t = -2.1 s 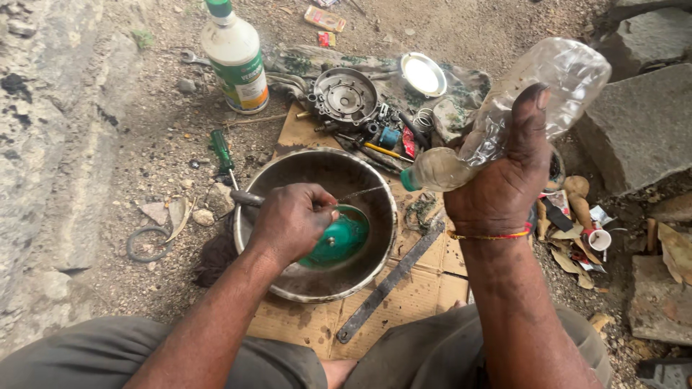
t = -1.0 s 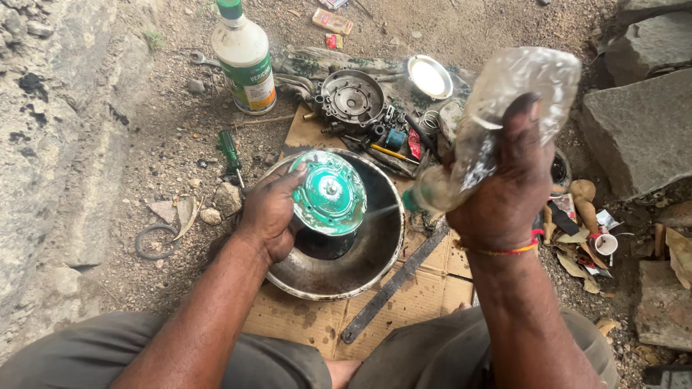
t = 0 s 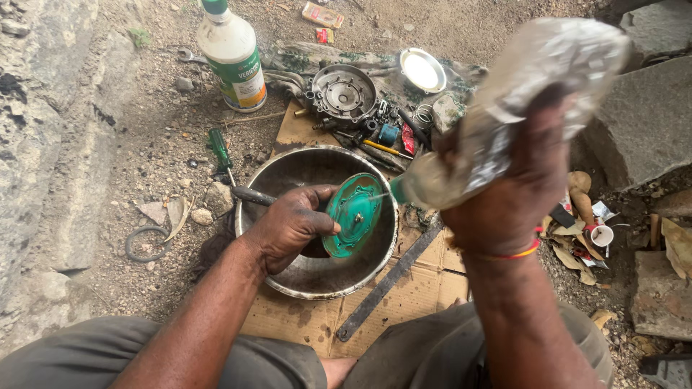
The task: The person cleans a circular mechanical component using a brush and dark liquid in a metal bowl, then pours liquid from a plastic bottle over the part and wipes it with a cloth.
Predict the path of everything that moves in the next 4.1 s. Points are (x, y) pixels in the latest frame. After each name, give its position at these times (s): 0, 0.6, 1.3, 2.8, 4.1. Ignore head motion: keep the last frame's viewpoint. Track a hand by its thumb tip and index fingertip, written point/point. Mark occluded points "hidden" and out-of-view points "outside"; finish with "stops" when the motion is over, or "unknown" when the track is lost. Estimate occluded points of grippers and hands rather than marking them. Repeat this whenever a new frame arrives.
green and brown circular metal plate: (353, 216) (348, 219) (332, 244) (368, 269) (374, 227)
clear plastic squirt bottle: (517, 113) (490, 120) (473, 126) (467, 125) (528, 101)
left hand: (337, 227)/(356, 197) (341, 213)/(350, 201) (342, 192)/(334, 210) (330, 182)/(364, 211) (362, 205)/(371, 204)
right hand: (545, 131)/(507, 90) (531, 125)/(486, 122) (512, 139)/(488, 92) (485, 132)/(481, 100) (590, 95)/(543, 64)

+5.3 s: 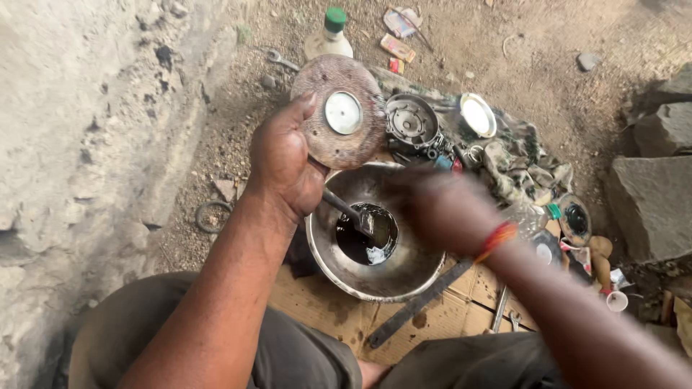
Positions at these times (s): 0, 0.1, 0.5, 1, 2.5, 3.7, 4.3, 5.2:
green and brown circular metal plate: (337, 112) (328, 110) (313, 116) (359, 157) (326, 229) (356, 239) (363, 230) (339, 189)
dark brown wiping cloth: (299, 254) (299, 254) (336, 285) (380, 323) (354, 229) (377, 208) (382, 195) (358, 288)
left hand: (306, 95)/(331, 82) (298, 92)/(328, 77) (281, 78)/(322, 75) (348, 176)/(362, 148) (321, 185)/(365, 182) (354, 214)/(371, 184) (352, 204)/(370, 183) (286, 167)/(327, 145)
right hand: (409, 213)/(400, 194) (335, 246)/(323, 234) (259, 260)/(268, 251) (398, 310)/(399, 283) (349, 240)/(358, 204) (387, 196)/(391, 169) (390, 198)/(397, 187) (369, 278)/(359, 260)

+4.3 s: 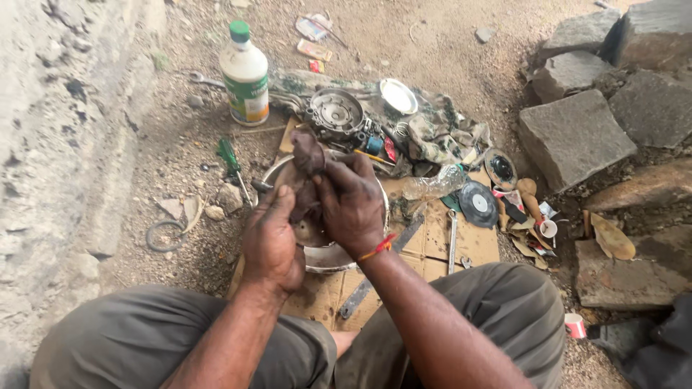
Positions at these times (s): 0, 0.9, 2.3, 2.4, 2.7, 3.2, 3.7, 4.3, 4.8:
green and brown circular metal plate: (303, 211) (269, 177) (248, 206) (242, 210) (192, 329) outside (277, 231) (316, 201) (319, 188)
dark brown wiping cloth: (307, 173) (301, 252) (268, 295) (289, 300) (237, 332) (263, 283) (294, 188) (320, 141) (336, 147)
left hand: (286, 189)/(300, 168) (214, 166)/(251, 141) (218, 176)/(255, 154) (207, 179)/(249, 156) (108, 291)/(215, 269) (118, 380)/(67, 332) (265, 198)/(282, 184) (318, 208)/(330, 189) (320, 190)/(336, 156)
right hand: (320, 176)/(324, 166) (314, 248)/(300, 234) (270, 319)/(249, 306) (287, 322)/(274, 314) (244, 350)/(220, 351) (267, 287)/(253, 281) (286, 208)/(278, 189) (313, 154)/(313, 145) (324, 151)/(329, 153)

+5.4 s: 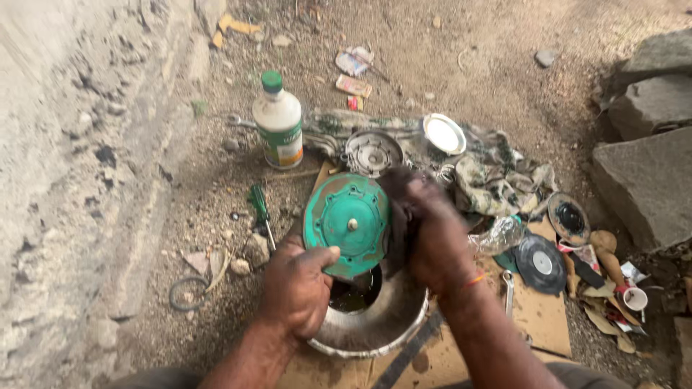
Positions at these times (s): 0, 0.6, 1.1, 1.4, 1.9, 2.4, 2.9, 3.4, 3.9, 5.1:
green and brown circular metal plate: (348, 225) (339, 230) (337, 265) (359, 247) (348, 263) (362, 273) (357, 209) (347, 231) (359, 217) (287, 204)
dark brown wiping cloth: (401, 211) (398, 190) (353, 220) (400, 195) (368, 217) (381, 204) (340, 232) (395, 215) (402, 225) (412, 196)
left hand: (337, 250)/(345, 205) (329, 234)/(333, 197) (342, 259)/(349, 216) (343, 256)/(347, 210) (341, 261)/(355, 227) (357, 262)/(372, 234) (306, 209)/(327, 198) (321, 225)/(345, 206) (315, 222)/(327, 209) (263, 193)/(288, 179)
right hand: (411, 190)/(402, 176) (407, 183)/(389, 171) (349, 226)/(346, 220) (399, 185)/(395, 180) (357, 232)/(358, 204) (373, 196)/(372, 203) (306, 250)/(304, 210) (426, 181)/(406, 171) (453, 167)/(418, 197) (426, 193)/(418, 184)

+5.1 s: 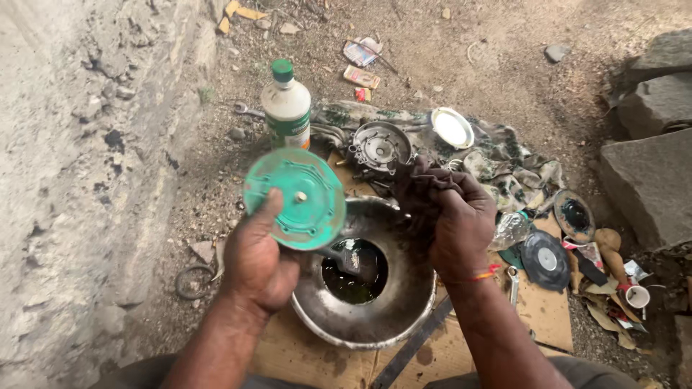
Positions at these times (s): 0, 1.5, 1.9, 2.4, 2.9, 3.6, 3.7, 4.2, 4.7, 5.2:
green and brown circular metal plate: (295, 199) (320, 207) (348, 215) (419, 201) (346, 256) (338, 256) (343, 257) (350, 253) (350, 243) (349, 245)
dark brown wiping cloth: (419, 192) (379, 234) (399, 231) (453, 195) (396, 223) (377, 218) (373, 220) (370, 220) (382, 213) (379, 218)
left hand: (272, 188)/(296, 174) (285, 201)/(314, 182) (321, 218)/(344, 205) (322, 220)/(350, 215) (331, 230)/(338, 213) (328, 215)/(326, 207) (326, 213)/(324, 209) (318, 200)/(315, 211) (328, 197)/(335, 194) (330, 207)/(338, 207)
right hand: (433, 190)/(426, 180) (377, 208)/(373, 190) (400, 196)/(392, 192) (450, 175)/(440, 172) (411, 181)/(398, 200) (351, 236)/(343, 215) (350, 238)/(343, 215) (356, 234)/(354, 220) (358, 225)/(355, 210) (359, 227)/(358, 209)

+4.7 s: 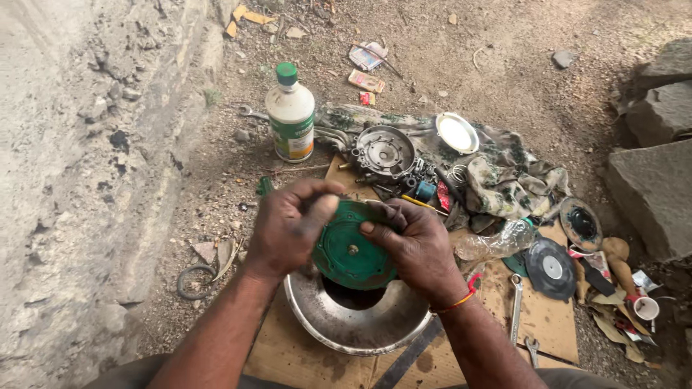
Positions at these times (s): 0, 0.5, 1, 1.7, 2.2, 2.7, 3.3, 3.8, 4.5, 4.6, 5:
green and brown circular metal plate: (354, 245) (352, 247) (409, 211) (364, 248) (362, 251) (365, 243) (367, 243) (366, 243) (356, 264) (356, 265) (359, 254)
dark brown wiping cloth: (387, 215) (383, 220) (457, 190) (398, 213) (393, 216) (403, 204) (404, 203) (404, 204) (375, 223) (371, 226) (390, 219)
left hand: (333, 198)/(340, 195) (334, 208)/(343, 208) (311, 192)/(312, 193) (332, 209)/(335, 205) (326, 196)/(324, 208) (330, 204)/(336, 200) (325, 208)/(328, 208) (322, 200)/(320, 210) (349, 219)/(344, 217) (346, 220)/(341, 219) (324, 199)/(322, 213)
right hand: (362, 227)/(360, 212) (363, 229)/(362, 211) (425, 193)/(428, 183) (373, 230)/(369, 215) (371, 228)/(369, 212) (381, 219)/(374, 205) (382, 218)/(378, 205) (382, 217)/(377, 205) (357, 243)/(353, 220) (358, 244)/(354, 222) (366, 236)/(363, 221)

